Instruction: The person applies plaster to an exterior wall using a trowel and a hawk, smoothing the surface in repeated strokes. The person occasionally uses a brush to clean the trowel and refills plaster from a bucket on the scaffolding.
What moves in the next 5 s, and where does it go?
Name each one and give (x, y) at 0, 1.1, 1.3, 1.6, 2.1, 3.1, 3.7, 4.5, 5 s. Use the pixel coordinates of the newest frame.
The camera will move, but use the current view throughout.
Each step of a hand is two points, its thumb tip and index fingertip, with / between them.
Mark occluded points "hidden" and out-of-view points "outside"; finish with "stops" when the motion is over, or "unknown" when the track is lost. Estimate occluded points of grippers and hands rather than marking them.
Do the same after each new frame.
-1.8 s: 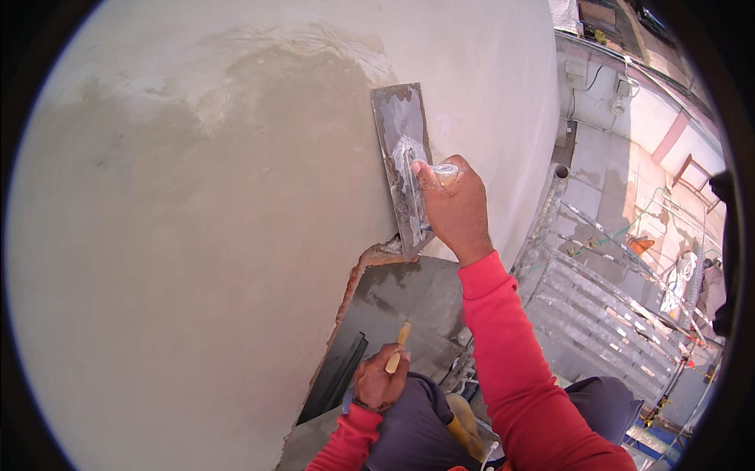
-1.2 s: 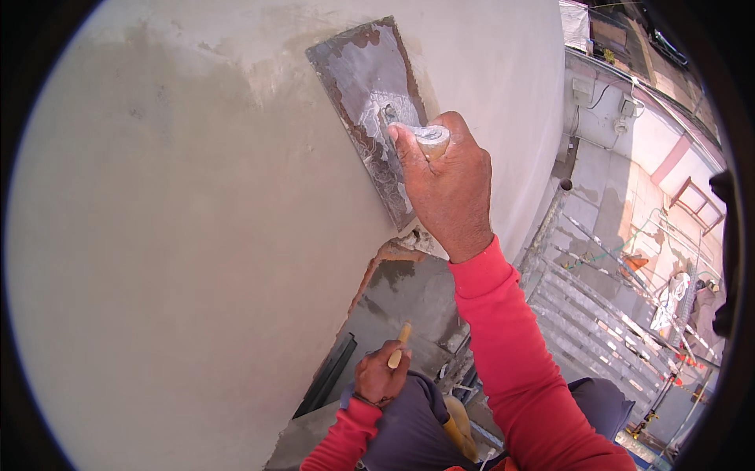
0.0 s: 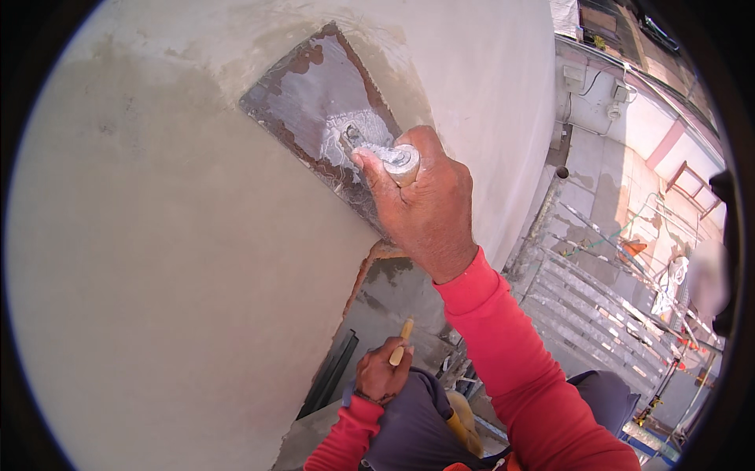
rectangular steel plastering trowel: (336, 127) (430, 168) (458, 171) (428, 211) (467, 165) (423, 219) (434, 200) (446, 226) (413, 152)
wooden-handled paintbrush: (405, 336) (396, 349) (392, 347) (400, 342) (400, 338) (405, 337) (408, 333) stops
left hand: (409, 349)/(404, 343) (400, 362)/(395, 355) (399, 358)/(394, 353) (403, 353)/(398, 348) (404, 348)/(399, 343) (409, 349)/(405, 343) (410, 347)/(406, 340) stops
right hand: (366, 156)/(401, 161) (441, 170)/(455, 183) (461, 166)/(474, 184) (437, 221)/(451, 231) (469, 160)/(484, 172) (430, 233)/(445, 237) (444, 215)/(455, 223) (446, 228)/(459, 242) (425, 168)/(448, 179)

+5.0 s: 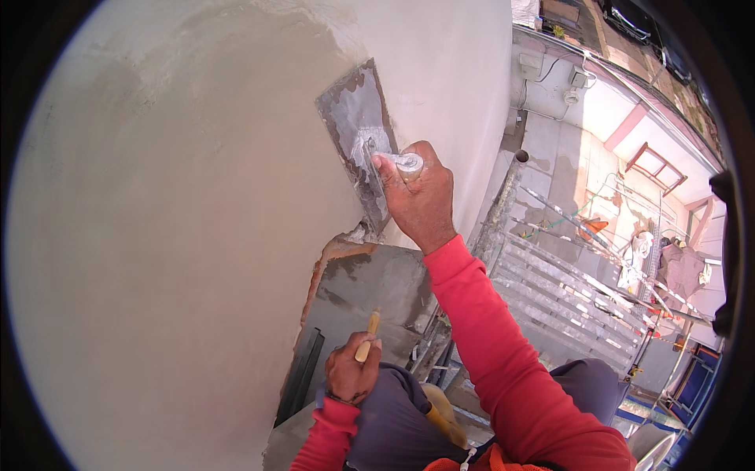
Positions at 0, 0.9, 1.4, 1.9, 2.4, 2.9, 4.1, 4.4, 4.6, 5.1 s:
rectangular steel plastering trowel: (363, 141) (317, 202) (348, 198) (328, 177) (374, 188) (198, 356) hidden hidden hidden hidden
wooden-handled paintbrush: (370, 330) (379, 326) (375, 329) (368, 334) (363, 355) (373, 437) hidden hidden hidden hidden
left hand: (378, 343)/(372, 338) (386, 338)/(379, 334) (382, 339)/(377, 337) (375, 343)/(371, 340) (369, 366)/(364, 361) (382, 460)/(377, 445) unknown
right hand: (377, 158)/(402, 168) (340, 209)/(369, 214) (357, 229)/(387, 231) (338, 204)/(370, 211) (382, 188)/(395, 212) (212, 392)/(248, 391) unknown

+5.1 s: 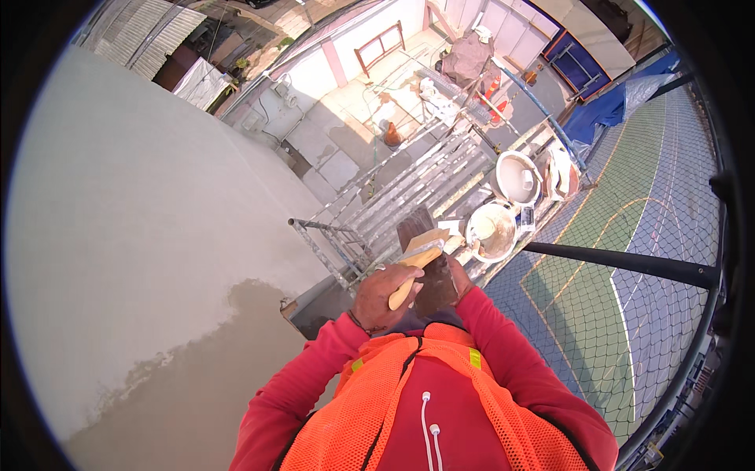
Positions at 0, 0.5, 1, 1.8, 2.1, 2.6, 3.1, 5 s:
rectangular steel plastering trowel: (429, 266) (404, 206) (363, 262) (340, 299) (342, 319) (361, 343) (376, 451) (432, 456)
wooden-handled paintbrush: (418, 261) (355, 265) (341, 318) (330, 372) (351, 381) (375, 403) (443, 463) outside
left hand: (413, 283)/(414, 268) (377, 275)/(365, 271) (356, 312)/(347, 314) (341, 364)/(333, 368) (364, 372)/(356, 376) (384, 392)/(380, 395) (444, 460)/(444, 457) outside
right hand: (438, 249)/(417, 254) (402, 190)/(397, 204) (351, 265)/(350, 274) (324, 296)/(330, 308) (326, 317)/(335, 329) (344, 346)/(355, 355) (355, 457)/(369, 452) (437, 451)/(428, 441)

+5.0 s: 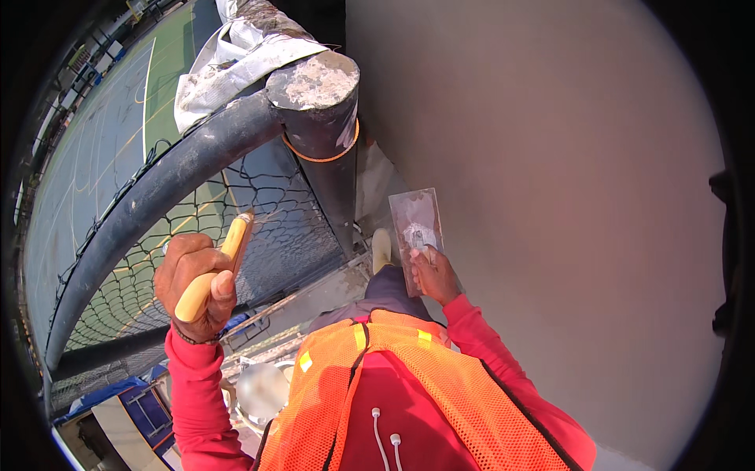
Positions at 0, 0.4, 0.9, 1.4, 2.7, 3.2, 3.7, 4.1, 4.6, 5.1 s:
rectangular steel plastering trowel: (416, 235) (413, 221) (411, 231) (404, 212) (426, 241) (377, 151) (366, 121) (374, 117) (396, 108) (382, 147)
wooden-handled paintbrush: (230, 250) (371, 245) (373, 239) (355, 242) (380, 206) hidden hidden hidden hidden (161, 349)
left hand: (205, 257)/(200, 248) (377, 265)/(369, 250) (362, 259)/(355, 249) (350, 263)/(345, 252) (385, 219)/(375, 210) (304, 320)/(301, 322) (288, 353)/(289, 359) (286, 358)/(289, 366) (268, 352)/(274, 363) (114, 345)/(118, 356)
right hand: (410, 256)/(416, 262) (414, 230)/(415, 244) (432, 202)/(420, 217) (403, 226)/(403, 237) (454, 224)/(442, 241) (360, 163)/(370, 158) (352, 134)/(363, 130) (360, 128)/(370, 126) (376, 118)/(388, 117) (368, 160)/(380, 156)

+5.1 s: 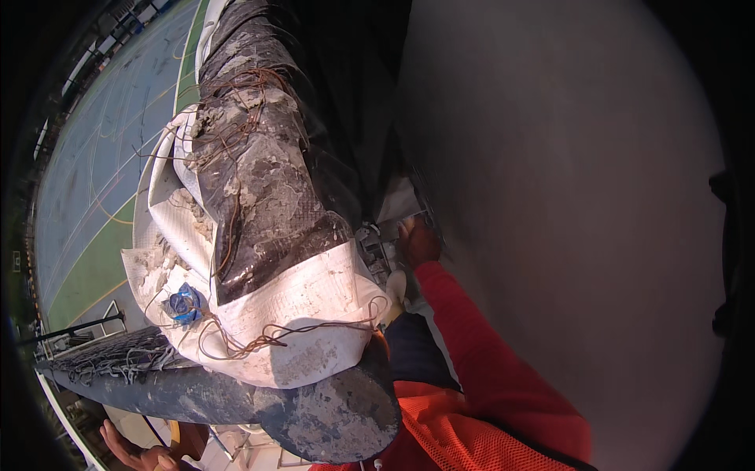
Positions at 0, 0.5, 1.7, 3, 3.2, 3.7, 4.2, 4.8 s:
rectangular steel plastering trowel: (419, 212) (414, 176) (424, 201) (460, 191) (489, 225) (429, 201) (467, 211) (435, 193)
wooden-handled paintbrush: (178, 436) hidden hidden (170, 427) (168, 425) (155, 437) (164, 434) (167, 428)
left hand: (139, 441)/(140, 437) (129, 418)/(109, 396) (137, 425)/(104, 394) (149, 418)/(125, 367) (150, 414)/(130, 368) (147, 420)/(104, 369) (155, 418)/(110, 368) (136, 411)/(107, 363)
right hand: (399, 225)/(414, 221) (396, 182)/(408, 184) (404, 203)/(410, 203) (427, 192)/(443, 198) (451, 227)/(467, 231) (409, 205)/(423, 205) (433, 216)/(450, 216) (410, 198)/(423, 199)

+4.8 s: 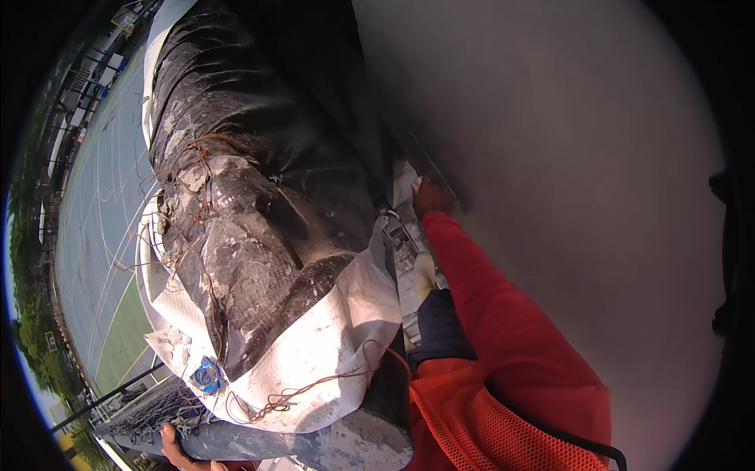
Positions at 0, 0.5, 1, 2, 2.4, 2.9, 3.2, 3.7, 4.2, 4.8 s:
rectangular steel plastering trowel: (436, 173) (475, 165) (579, 272) (493, 356) (495, 354) (476, 213) (506, 181) (563, 221) (553, 199) (493, 381)
wooden-handled paintbrush: (228, 463) (229, 458) (210, 441) (461, 243) (524, 268) (354, 427) (336, 423) (331, 413) (351, 401) (398, 379)
left hand: (197, 454)/(162, 418) (211, 451)/(193, 422) (212, 435)/(219, 433) (465, 268)/(457, 250) (502, 292)/(498, 263) (343, 441)/(337, 430) (335, 426)/(331, 422) (330, 414)/(326, 412) (355, 403)/(351, 402) (396, 389)/(392, 382)
right hand: (412, 185)/(425, 182) (442, 179)/(461, 175) (529, 287)/(542, 280) (478, 379)/(489, 371) (480, 377)/(491, 368) (444, 236)/(464, 229) (468, 195)/(492, 192) (511, 233)/(535, 228) (507, 214)/(532, 211) (481, 394)/(494, 389)

